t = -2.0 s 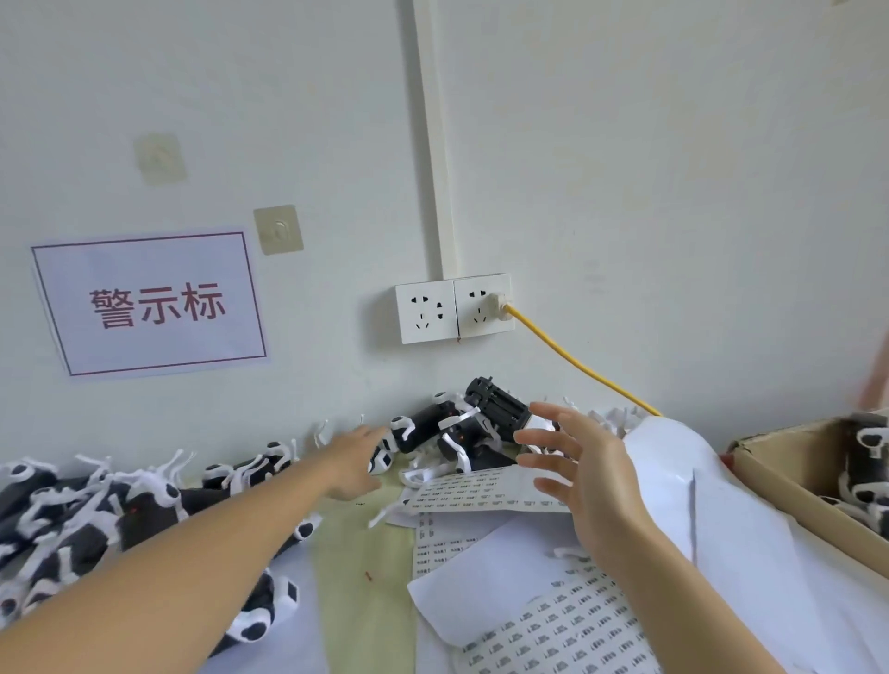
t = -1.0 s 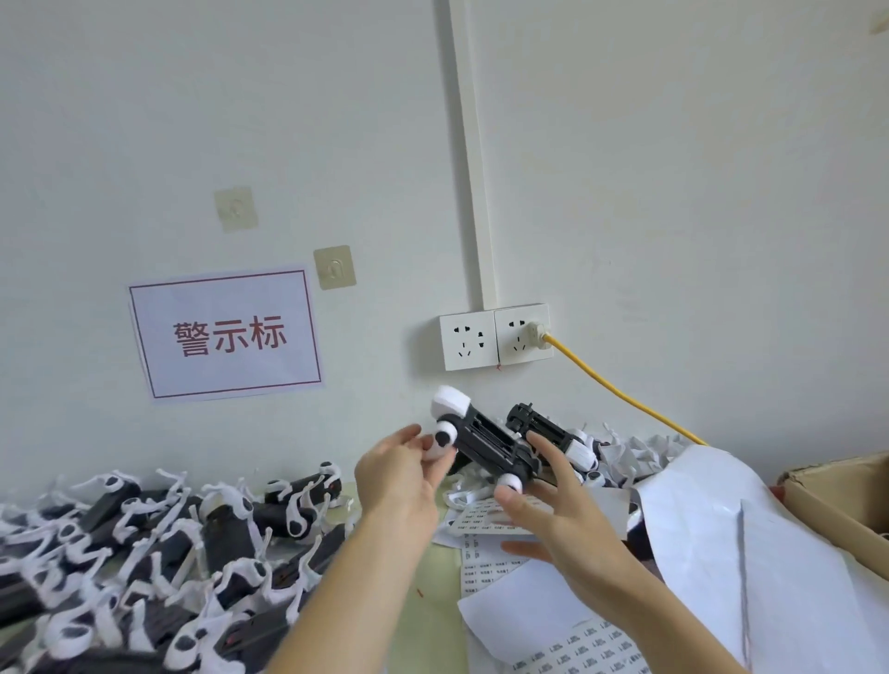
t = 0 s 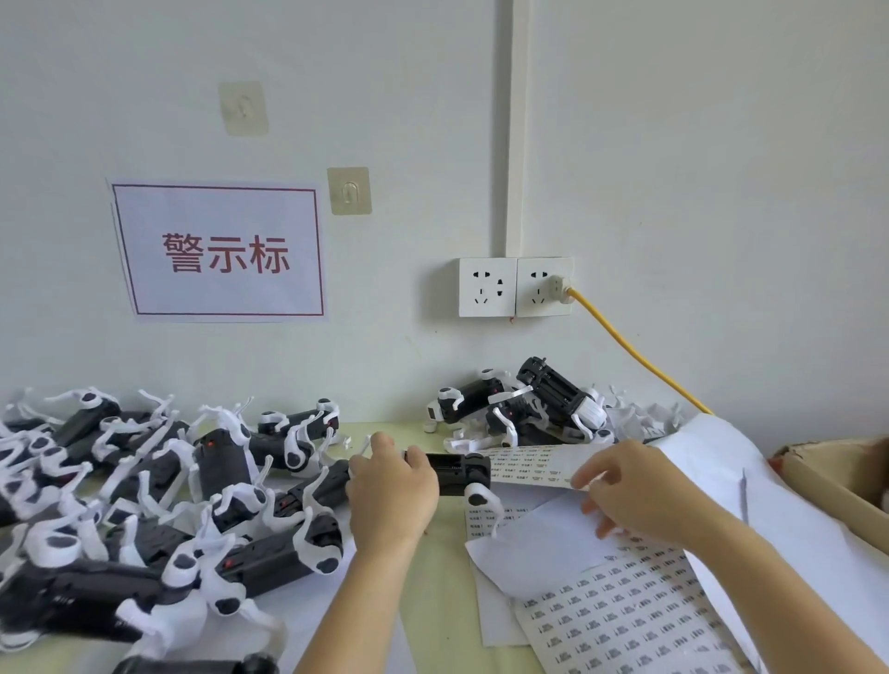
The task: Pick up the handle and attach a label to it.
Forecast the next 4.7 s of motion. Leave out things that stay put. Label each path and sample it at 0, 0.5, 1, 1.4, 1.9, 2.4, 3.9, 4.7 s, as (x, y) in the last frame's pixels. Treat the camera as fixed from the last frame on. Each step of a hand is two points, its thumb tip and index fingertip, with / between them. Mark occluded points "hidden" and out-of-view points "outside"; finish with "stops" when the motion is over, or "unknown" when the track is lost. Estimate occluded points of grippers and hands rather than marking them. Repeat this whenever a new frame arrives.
black and white plastic handle: (442, 474) (471, 470) (440, 470) stops
narrow, partly used label sheet: (553, 466) (565, 458) (583, 439) (522, 415) (549, 426) (567, 434) (571, 413) (578, 446)
left hand: (406, 443)/(391, 438) (463, 441)/(433, 422) (533, 416)/(554, 461) (485, 412)/(505, 414) (518, 425)/(542, 418) (540, 425)/(536, 431) (521, 439)/(527, 444) (525, 445)/(531, 456)
right hand: (607, 483)/(571, 490) (585, 492)/(585, 432) (558, 433)/(545, 436) (546, 466)/(496, 409) (534, 420)/(541, 448) (531, 436)/(526, 428) (534, 448)/(522, 443) (546, 465)/(547, 426)

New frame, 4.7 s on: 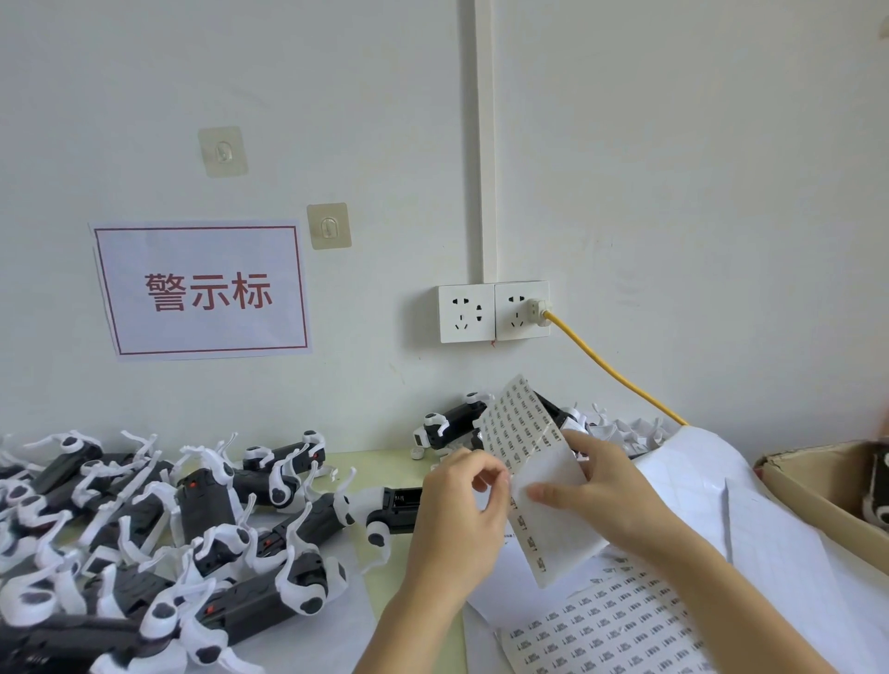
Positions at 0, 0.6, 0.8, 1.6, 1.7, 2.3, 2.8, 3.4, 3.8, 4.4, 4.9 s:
black and white plastic handle: (404, 509) (404, 509) (404, 509) (404, 509) (404, 509) (404, 509) (433, 508) (463, 480) (475, 490) stops
narrow, partly used label sheet: (540, 477) (555, 576) stops
small white label sticker: (506, 474) (466, 454) (464, 453) (497, 462) (498, 462) (500, 460) (508, 466) (496, 468) (499, 477) stops
left hand: (504, 471)/(511, 482) (457, 451)/(470, 456) (453, 452)/(465, 461) (486, 452)/(503, 461) (485, 452)/(500, 461) (492, 452)/(507, 461) (407, 524)/(435, 477) (497, 474)/(465, 436) (510, 497)/(495, 432) (513, 501)/(491, 430) (510, 488)/(492, 429)
right hand: (526, 490)/(526, 451) (554, 455)/(535, 420) (494, 485)/(457, 452) (509, 473)/(499, 473) (506, 472)/(495, 472) (512, 453)/(500, 466) (514, 460)/(509, 470) (499, 462)/(500, 481) (506, 469)/(504, 483) (509, 478)/(507, 494) (505, 473)/(504, 490)

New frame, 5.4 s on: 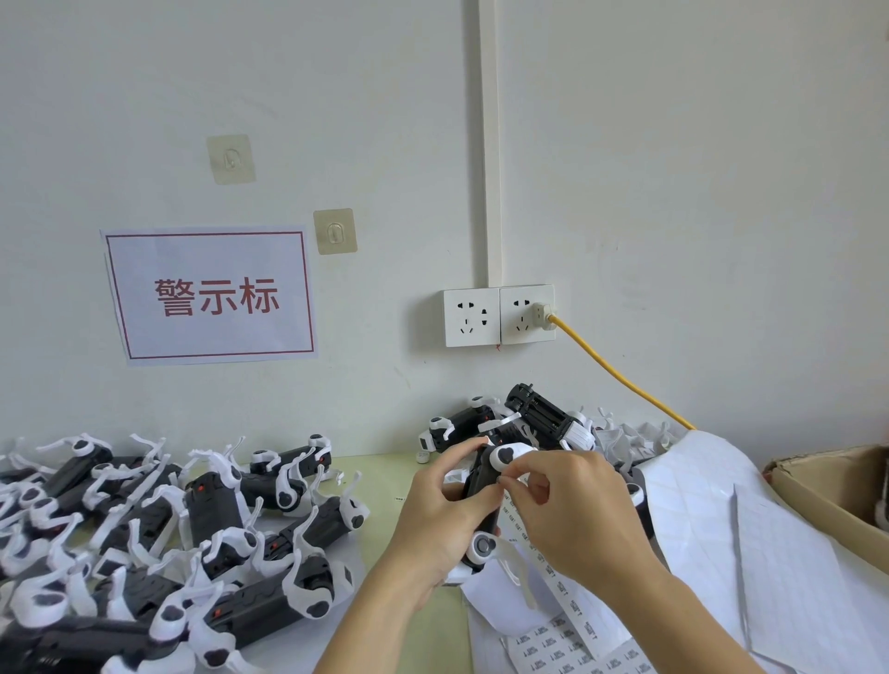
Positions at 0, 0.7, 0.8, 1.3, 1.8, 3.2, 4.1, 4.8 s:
black and white plastic handle: (483, 492) (481, 489) (481, 488) (476, 488) (465, 479) (489, 499) (510, 446) (496, 440)
small white label sticker: (499, 479) (497, 478) (497, 477) (483, 463) (473, 453) hidden (531, 431) (518, 442)
left hand: (502, 484)/(498, 437) (499, 485)/(495, 436) (499, 487)/(496, 436) (492, 474)/(480, 425) (481, 460)/(476, 422) (508, 475)/(509, 430) (489, 455)/(476, 460) (431, 433)/(449, 433)
right hand: (501, 478)/(497, 483) (496, 480)/(494, 484) (495, 477)/(497, 485) (517, 487)/(472, 462) (531, 485)/(479, 447) (524, 436)/(496, 421) (578, 411)/(559, 405) (557, 422)/(533, 402)

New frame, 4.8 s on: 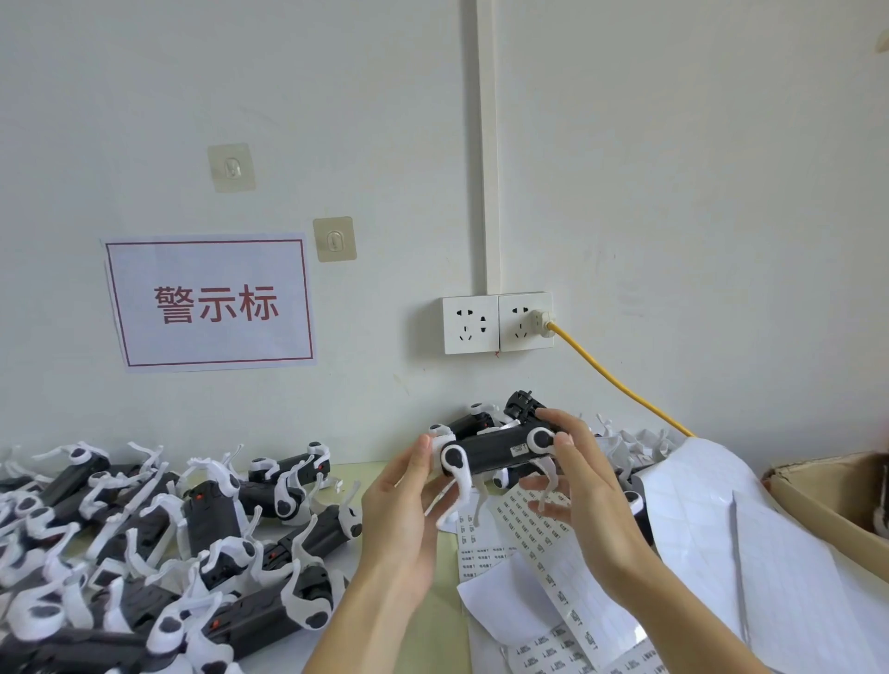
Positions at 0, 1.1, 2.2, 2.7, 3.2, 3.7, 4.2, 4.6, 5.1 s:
black and white plastic handle: (496, 449) (521, 468) hidden hidden hidden hidden hidden hidden hidden
black and white plastic handle: (313, 538) (313, 538) (360, 512) (321, 527) (352, 509) (463, 427) (472, 473) (425, 500) (419, 509)
small white label sticker: (518, 450) (539, 458) hidden hidden hidden hidden hidden hidden hidden
left hand: (430, 441)/(449, 441) (427, 456)/(464, 472) (377, 526)/(382, 491) (336, 540)/(336, 511) (372, 495)/(366, 485) (411, 422)/(415, 428) (414, 447)/(408, 471) (397, 489)/(396, 505) (391, 495)/(361, 483)
right hand: (557, 430)/(533, 410) (564, 439)/(547, 450) (681, 430)/(644, 412) (620, 442)/(586, 436) (590, 456)/(558, 460) (543, 462)/(526, 458) (508, 496)/(499, 463) (511, 494)/(501, 468) (604, 494)/(585, 500)

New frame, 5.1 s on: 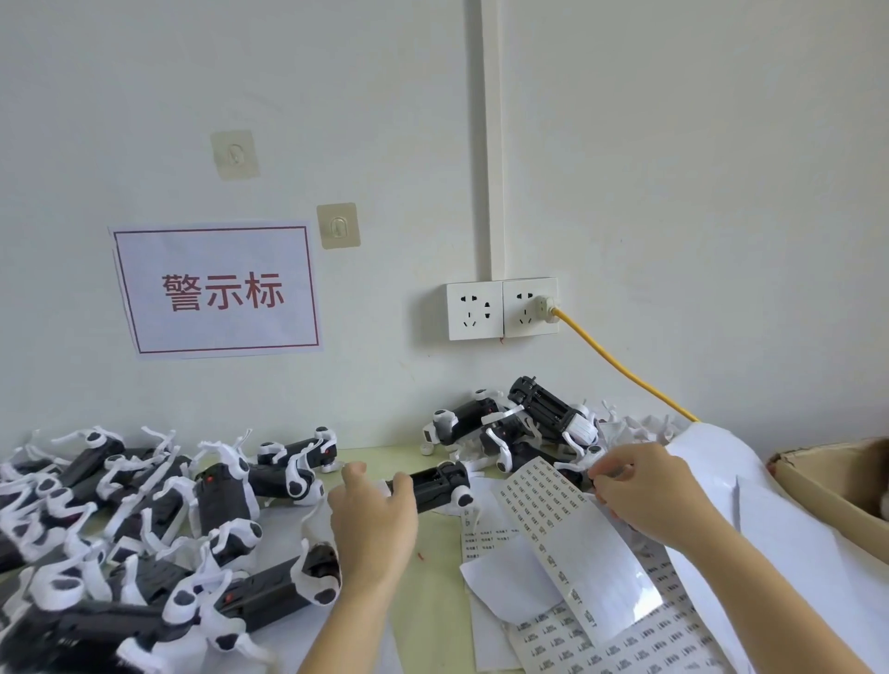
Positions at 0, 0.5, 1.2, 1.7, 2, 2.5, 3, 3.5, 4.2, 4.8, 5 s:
black and white plastic handle: (421, 491) (391, 495) stops
narrow, partly used label sheet: (576, 548) (566, 538) (534, 456) (522, 434) (519, 439) (513, 432) (509, 440) stops
left hand: (395, 478)/(366, 466) (503, 488)/(509, 493) (506, 463)/(515, 481) (484, 445)/(495, 464) (480, 447)/(492, 460) (482, 450)/(495, 468) (500, 465)/(511, 468) (506, 481)/(519, 492) (505, 478)/(518, 485) (499, 488)/(519, 493) (500, 485)/(513, 490)
right hand: (606, 477)/(586, 483) (553, 519)/(558, 483) (556, 417)/(565, 410) (510, 450)/(509, 464) (501, 453)/(500, 473) (507, 458)/(499, 476) (512, 462)/(500, 477) (519, 477)/(508, 503) (514, 480)/(499, 492) (520, 484)/(508, 499) (521, 482)/(512, 498)

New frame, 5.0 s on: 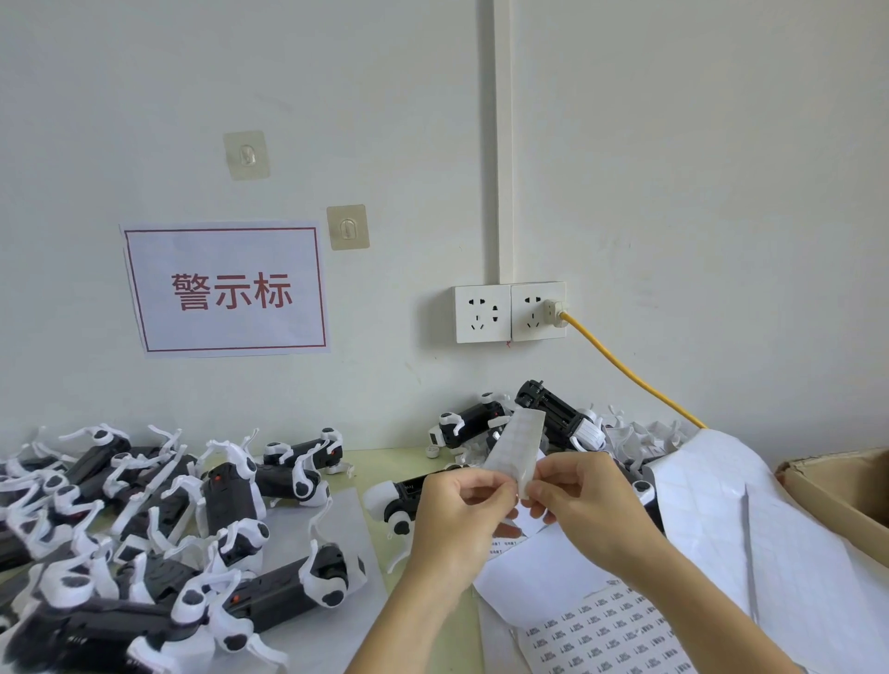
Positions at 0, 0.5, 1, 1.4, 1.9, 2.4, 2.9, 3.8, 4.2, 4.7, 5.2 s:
black and white plastic handle: (410, 496) (410, 496) (410, 496) (410, 496) (410, 496) (410, 496) (410, 496) (410, 496) (410, 496) (410, 496) (438, 490)
narrow, partly used label sheet: (517, 447) (517, 444) (519, 441) (578, 427) (599, 468) (637, 461) stops
small white label sticker: hidden (519, 488) (510, 477) (500, 456) (495, 458) (502, 466) (509, 476) (513, 474) (511, 469) (509, 477) (524, 474)
left hand: (509, 489)/(523, 494) (511, 482)/(516, 486) (503, 478)/(513, 484) (495, 459)/(499, 467) (487, 458)/(501, 468) (488, 469)/(500, 460) (491, 467)/(512, 483) (492, 486)/(507, 479) (511, 475)/(520, 486) (505, 483)/(512, 497) (413, 474)/(415, 448)
right hand: (531, 486)/(521, 502) (531, 483)/(520, 498) (530, 481)/(525, 493) (634, 450)/(616, 480) (686, 436)/(701, 457) (570, 446)/(538, 435) (517, 478)/(492, 500) (519, 468)/(511, 483) (514, 465)/(507, 478) (513, 478)/(508, 494) (532, 466)/(527, 477)

